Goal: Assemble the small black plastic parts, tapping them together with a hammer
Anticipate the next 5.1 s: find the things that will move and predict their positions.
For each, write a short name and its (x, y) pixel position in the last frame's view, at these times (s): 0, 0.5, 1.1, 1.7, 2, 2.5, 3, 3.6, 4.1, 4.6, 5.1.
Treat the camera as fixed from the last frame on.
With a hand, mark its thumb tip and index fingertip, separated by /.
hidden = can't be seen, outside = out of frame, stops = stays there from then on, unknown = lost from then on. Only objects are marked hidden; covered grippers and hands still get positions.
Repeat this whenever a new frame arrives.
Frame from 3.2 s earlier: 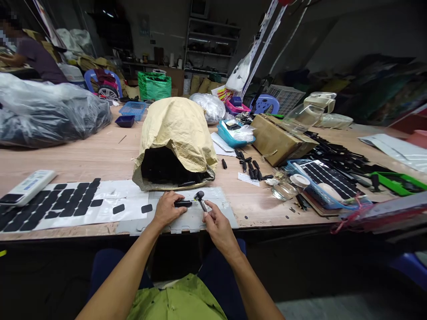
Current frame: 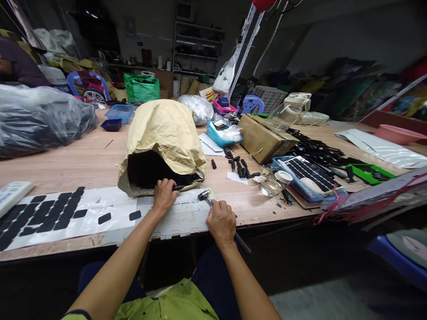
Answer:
small hammer: (210, 203) (199, 207) (186, 208) (208, 201) (207, 201) (207, 201) (208, 200) (209, 199) (191, 209) (183, 214) (209, 201)
small black plastic part: (177, 188) (177, 207) (176, 205) (178, 204) (180, 213) hidden hidden hidden hidden hidden hidden
left hand: (176, 191)/(177, 188) (180, 209)/(178, 204) (180, 209)/(177, 206) (178, 203)/(177, 205) (183, 217)/(182, 217) unknown
right hand: (214, 207)/(212, 201) (204, 211)/(200, 202) (191, 214)/(184, 205) (214, 204)/(210, 198) (212, 205)/(210, 199) (212, 205)/(210, 198) (212, 205)/(210, 199) (213, 204)/(210, 197) (194, 215)/(189, 205) (188, 218)/(182, 208) (214, 205)/(212, 198)

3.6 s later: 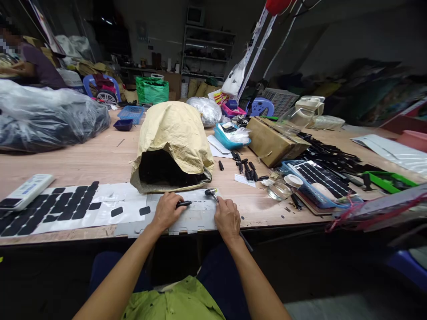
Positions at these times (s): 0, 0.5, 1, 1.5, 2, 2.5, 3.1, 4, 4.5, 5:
small hammer: (216, 199) (198, 208) (191, 211) (216, 201) (215, 202) (216, 201) (216, 201) (218, 202) (210, 204) (197, 208)
small black plastic part: (183, 204) (184, 204) (182, 205) (185, 201) (190, 215) (177, 253) hidden hidden hidden hidden
left hand: (183, 204)/(182, 202) (186, 208)/(186, 204) (185, 208)/(186, 205) (181, 199)/(183, 208) (187, 216)/(188, 224) (179, 252)/(180, 245) (160, 185)/(159, 181) (186, 209)/(186, 205) stops
right hand: (220, 204)/(217, 198) (202, 213)/(197, 203) (196, 215)/(190, 206) (220, 205)/(218, 199) (220, 206)/(218, 199) (220, 205)/(218, 198) (219, 206)/(218, 199) (219, 205)/(220, 200) (214, 210)/(210, 206) (203, 216)/(197, 203)

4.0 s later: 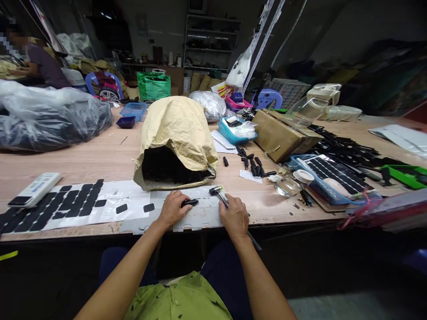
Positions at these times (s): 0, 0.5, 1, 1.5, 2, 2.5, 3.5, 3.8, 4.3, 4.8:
small hammer: (223, 199) (215, 201) (201, 205) (202, 203) (224, 194) stops
open sack with a tan rim: hidden hidden hidden (173, 272) (173, 272) (173, 272) (173, 272) (173, 272) (176, 264) (178, 263)
right hand: (224, 202)/(225, 197) (219, 207)/(215, 203) (208, 213)/(201, 200) (207, 208)/(203, 198) (228, 199)/(226, 193) stops

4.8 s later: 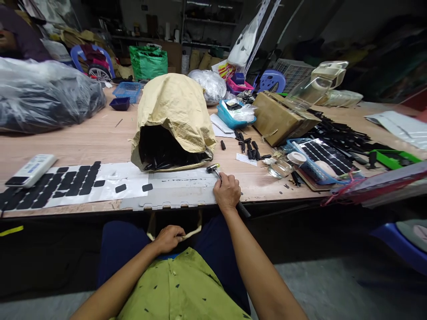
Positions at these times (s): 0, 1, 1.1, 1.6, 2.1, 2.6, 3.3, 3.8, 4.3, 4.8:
small hammer: (218, 176) (218, 176) (219, 175) (218, 176) (218, 176) (218, 176) (219, 176) (197, 183) (191, 188) (217, 178)
open sack with a tan rim: (176, 235) (177, 243) (179, 243) (177, 243) (176, 244) stops
left hand: (181, 240)/(186, 241) (172, 231)/(173, 226) (177, 233)/(181, 228) unknown
right hand: (221, 180)/(221, 174) (220, 181)/(221, 175) (220, 181)/(221, 175) (220, 181)/(221, 175) (220, 181)/(220, 175) (220, 181)/(220, 174) (221, 181)/(219, 175) (201, 189)/(196, 181) (196, 191)/(190, 184) (221, 182)/(219, 177)

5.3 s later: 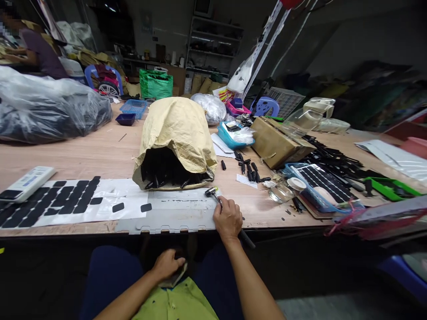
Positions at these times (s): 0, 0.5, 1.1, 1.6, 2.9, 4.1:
small black plastic part: hidden hidden (184, 183) (184, 202) (184, 203) hidden
left hand: (184, 261)/(186, 256) (190, 267)/(191, 260) (185, 187)/(184, 184) (184, 204)/(184, 200) (184, 205)/(185, 201) (174, 236)/(175, 244)

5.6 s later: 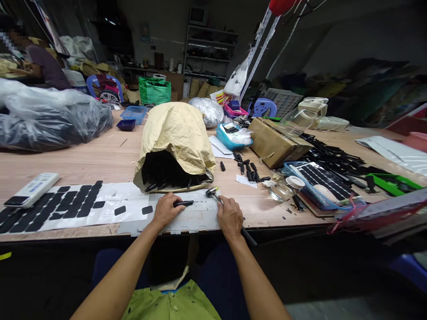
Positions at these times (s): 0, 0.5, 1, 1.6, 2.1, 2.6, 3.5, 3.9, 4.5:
small hammer: (218, 198) (198, 207) (191, 209) (224, 199) (223, 197) (223, 196) (223, 197) (223, 197) (195, 206)
small black plastic part: (183, 204) (183, 203) (181, 204) (184, 205) (182, 263) hidden hidden hidden hidden
small black plastic part: hidden hidden hidden hidden hidden hidden (163, 192) (183, 203) (182, 204)
left hand: (182, 205)/(182, 203) (183, 206)/(183, 203) (183, 206)/(184, 204) (182, 205)/(182, 203) (186, 267)/(184, 268) (183, 255)/(184, 250) (163, 195)/(161, 193) (183, 205)/(182, 201) (183, 206)/(184, 202)
right hand: (221, 204)/(219, 198) (203, 212)/(196, 202) (196, 214)/(190, 204) (227, 201)/(225, 197) (226, 201)/(224, 195) (226, 201)/(225, 195) (225, 201)/(224, 195) (225, 201)/(225, 195) (200, 212)/(195, 203)

